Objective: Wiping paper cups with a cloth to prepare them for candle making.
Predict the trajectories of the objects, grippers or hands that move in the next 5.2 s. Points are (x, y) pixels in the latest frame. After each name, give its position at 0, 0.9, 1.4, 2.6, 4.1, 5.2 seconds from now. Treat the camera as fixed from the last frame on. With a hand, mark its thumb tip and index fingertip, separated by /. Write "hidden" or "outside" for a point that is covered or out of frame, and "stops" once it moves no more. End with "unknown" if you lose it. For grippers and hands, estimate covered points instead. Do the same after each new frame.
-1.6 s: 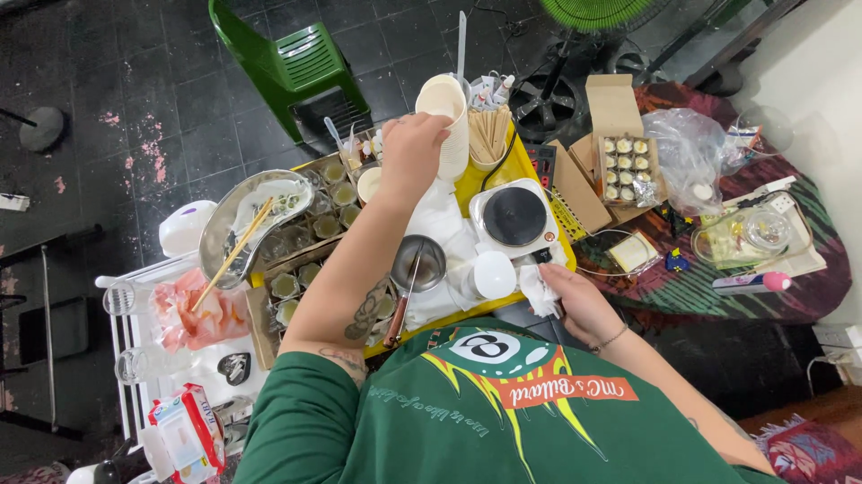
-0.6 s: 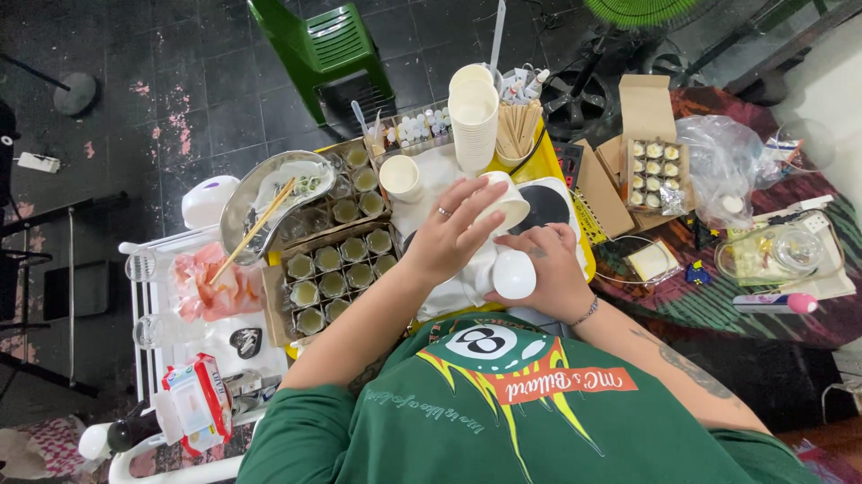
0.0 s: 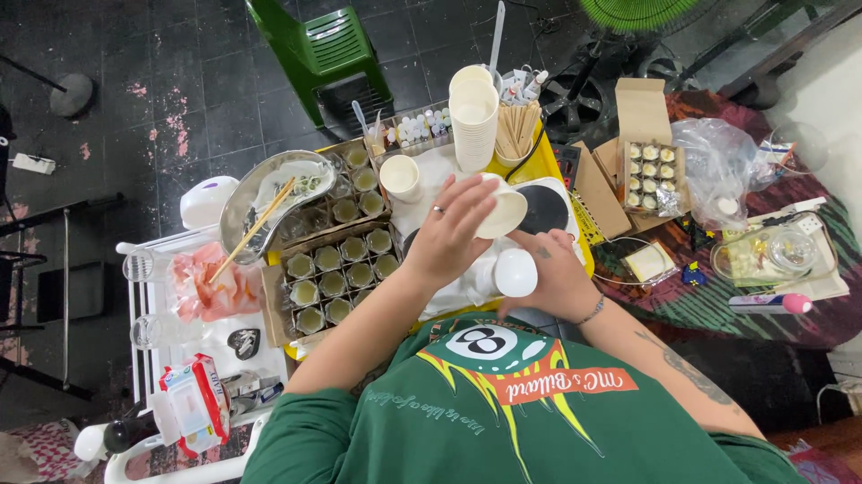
white wiping cloth: hidden hidden (464, 304) (460, 269) (452, 334) (472, 282)
white paper cup: (497, 208) (454, 266) (426, 271) (428, 250) (438, 291) (455, 278)
left hand: (490, 236)/(495, 201) (428, 246)/(456, 228) (400, 276)/(414, 239) (433, 272)/(420, 229) (404, 257)/(454, 261) (462, 303)/(458, 290)
right hand: (500, 310)/(507, 235) (481, 295)/(462, 287) (460, 310)/(436, 277) (448, 281)/(440, 265) (454, 320)/(434, 316) (477, 301)/(459, 253)

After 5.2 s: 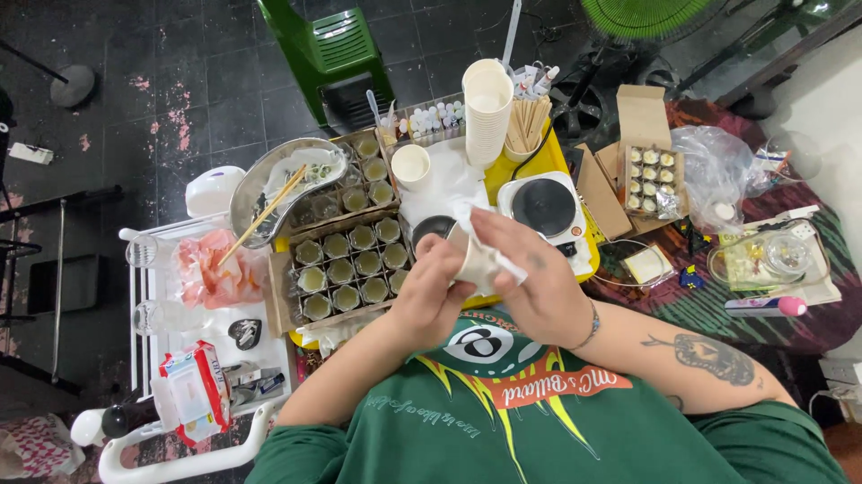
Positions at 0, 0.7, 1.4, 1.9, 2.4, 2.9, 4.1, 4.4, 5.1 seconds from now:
white wiping cloth: (488, 258) (529, 247) (611, 233) (597, 228) (589, 248) hidden (585, 221) (538, 204) (484, 225)
white paper cup: (470, 255) (492, 287) (410, 154) stops
white paper cup: (489, 93) (489, 93) (489, 93) (489, 93) (487, 69) (487, 175) (488, 186) (494, 218) (456, 221)
left hand: (473, 283)/(471, 269) (465, 305)/(475, 327) (416, 174)/(420, 170) (463, 117)/(466, 98) (491, 103)/(490, 96) (475, 204)/(489, 164) (494, 217)/(458, 147) (503, 249)/(493, 184) (468, 256)/(454, 216)
right hand: (492, 277)/(476, 230) (521, 248)/(487, 262) (654, 226)/(618, 218) (629, 221)/(607, 215) (618, 237)/(600, 231) (512, 284)/(530, 206) (588, 231)/(591, 186) (558, 214)/(551, 210) (505, 239)/(480, 208)

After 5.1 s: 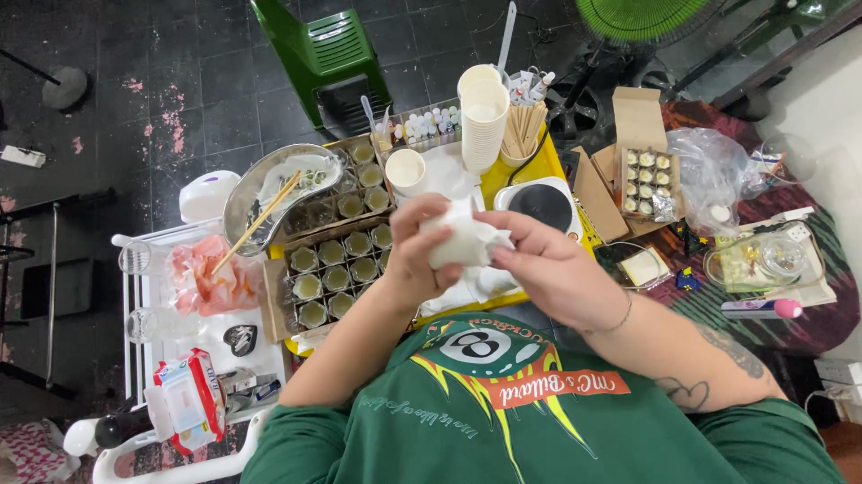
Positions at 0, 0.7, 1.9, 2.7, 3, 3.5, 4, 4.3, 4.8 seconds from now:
white wiping cloth: (480, 239) (487, 229) (481, 256) (464, 269) (475, 232) (495, 256) (523, 212) (482, 232) (474, 254)
white paper cup: (451, 237) (443, 242) (451, 273) (458, 265) (447, 256) (458, 281) (476, 272) (468, 261) (510, 293)
left hand: (463, 272)/(449, 232) (407, 232)/(432, 208) (413, 225)/(469, 231) (429, 281)/(464, 230) (460, 296)/(446, 223) (456, 313)/(460, 247) (482, 303)/(459, 290) (477, 279)/(479, 252) (490, 319)/(506, 327)
right hand: (501, 253)/(475, 222) (460, 283)/(445, 269) (477, 289)/(460, 294) (487, 292)/(463, 290) (462, 289)/(454, 259) (489, 319)/(472, 315) (538, 230)/(540, 200) (495, 275)/(476, 252) (506, 243)/(473, 250)

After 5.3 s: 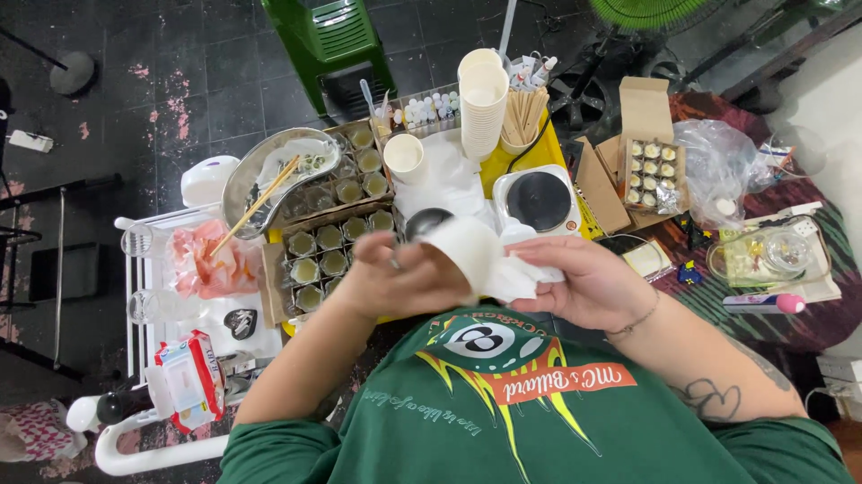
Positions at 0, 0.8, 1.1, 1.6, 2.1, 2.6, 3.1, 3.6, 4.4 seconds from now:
white wiping cloth: (520, 269) (568, 235) (583, 245) (580, 277) hidden hidden hidden hidden (530, 178)
white paper cup: (465, 258) (405, 145) (404, 154) stops
white paper cup: (483, 86) (483, 86) (483, 86) (489, 72) (461, 152) (458, 198) (506, 190) (498, 191) (461, 202)
left hand: (447, 268)/(453, 287) (434, 155)/(417, 139) (491, 113)/(494, 74) (497, 89)/(492, 94) (450, 160)/(441, 160) (463, 211)/(442, 175) (503, 219)/(519, 200) (508, 215)/(504, 164) (479, 232)/(442, 176)
right hand: (537, 250)/(505, 250) (599, 217)/(574, 212) (610, 226)/(594, 222) (581, 249)/(572, 250) (512, 288)/(534, 203) (491, 280)/(507, 225) (491, 279)/(504, 243) (495, 288)/(509, 224) (549, 196)/(564, 176)

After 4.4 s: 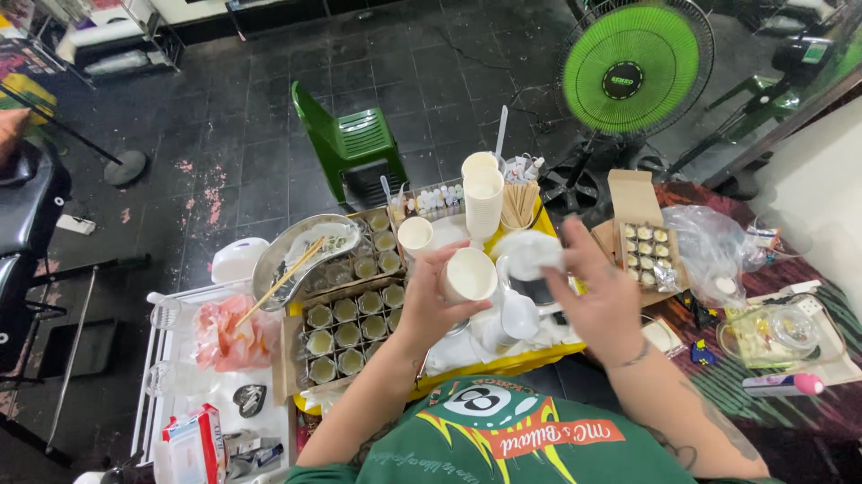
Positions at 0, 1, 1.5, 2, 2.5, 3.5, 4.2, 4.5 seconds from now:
white wiping cloth: (532, 255) (485, 282) (488, 289) (470, 306) (466, 280) (487, 274) (518, 272) (498, 274)
white paper cup: (470, 276) (458, 285) (473, 297) (470, 305) (459, 285) (472, 282) (476, 269) (476, 268)
left hand: (488, 304)/(454, 253) (455, 305)/(452, 267) (447, 266)/(476, 279) (446, 262)/(471, 277) (423, 257)/(452, 249) (439, 253)/(480, 256) (457, 268)/(466, 249) (445, 254)/(470, 247)
right hand: (549, 272)/(562, 255) (477, 356)/(460, 305) (495, 331)/(474, 324) (498, 323)/(467, 320) (471, 313)/(439, 305) (487, 323)/(470, 314) (526, 277)/(518, 264) (497, 304)/(484, 273)

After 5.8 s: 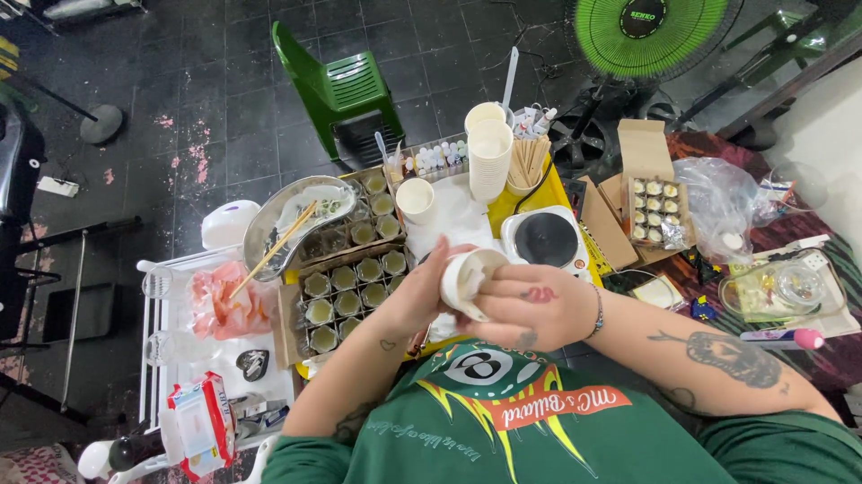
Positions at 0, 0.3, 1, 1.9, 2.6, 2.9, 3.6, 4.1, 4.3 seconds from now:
white wiping cloth: (471, 289) (478, 280) (515, 263) (538, 299) (605, 288) (600, 287) (583, 318) hidden hidden
white paper cup: (470, 280) (466, 276) (476, 254) (500, 301) (412, 194) (414, 202) stops
white paper cup: (490, 141) (490, 141) (490, 141) (490, 141) (490, 141) (490, 141) (446, 136) (489, 231) (507, 236)
left hand: (443, 249)/(487, 269) (444, 254)/(477, 239) (466, 273)/(478, 266) (477, 319)/(484, 339) (437, 218)/(423, 201) (478, 182)/(494, 150) (453, 161)/(446, 153) (489, 259)/(485, 248) (505, 265)/(504, 253)
right hand: (487, 321)/(466, 320) (495, 316)/(469, 314) (546, 271)/(516, 246) (529, 286)/(497, 277) (617, 282)/(607, 266) (610, 279)/(601, 265) (574, 313)/(560, 290) (508, 326)/(519, 264) (502, 324)/(518, 273)

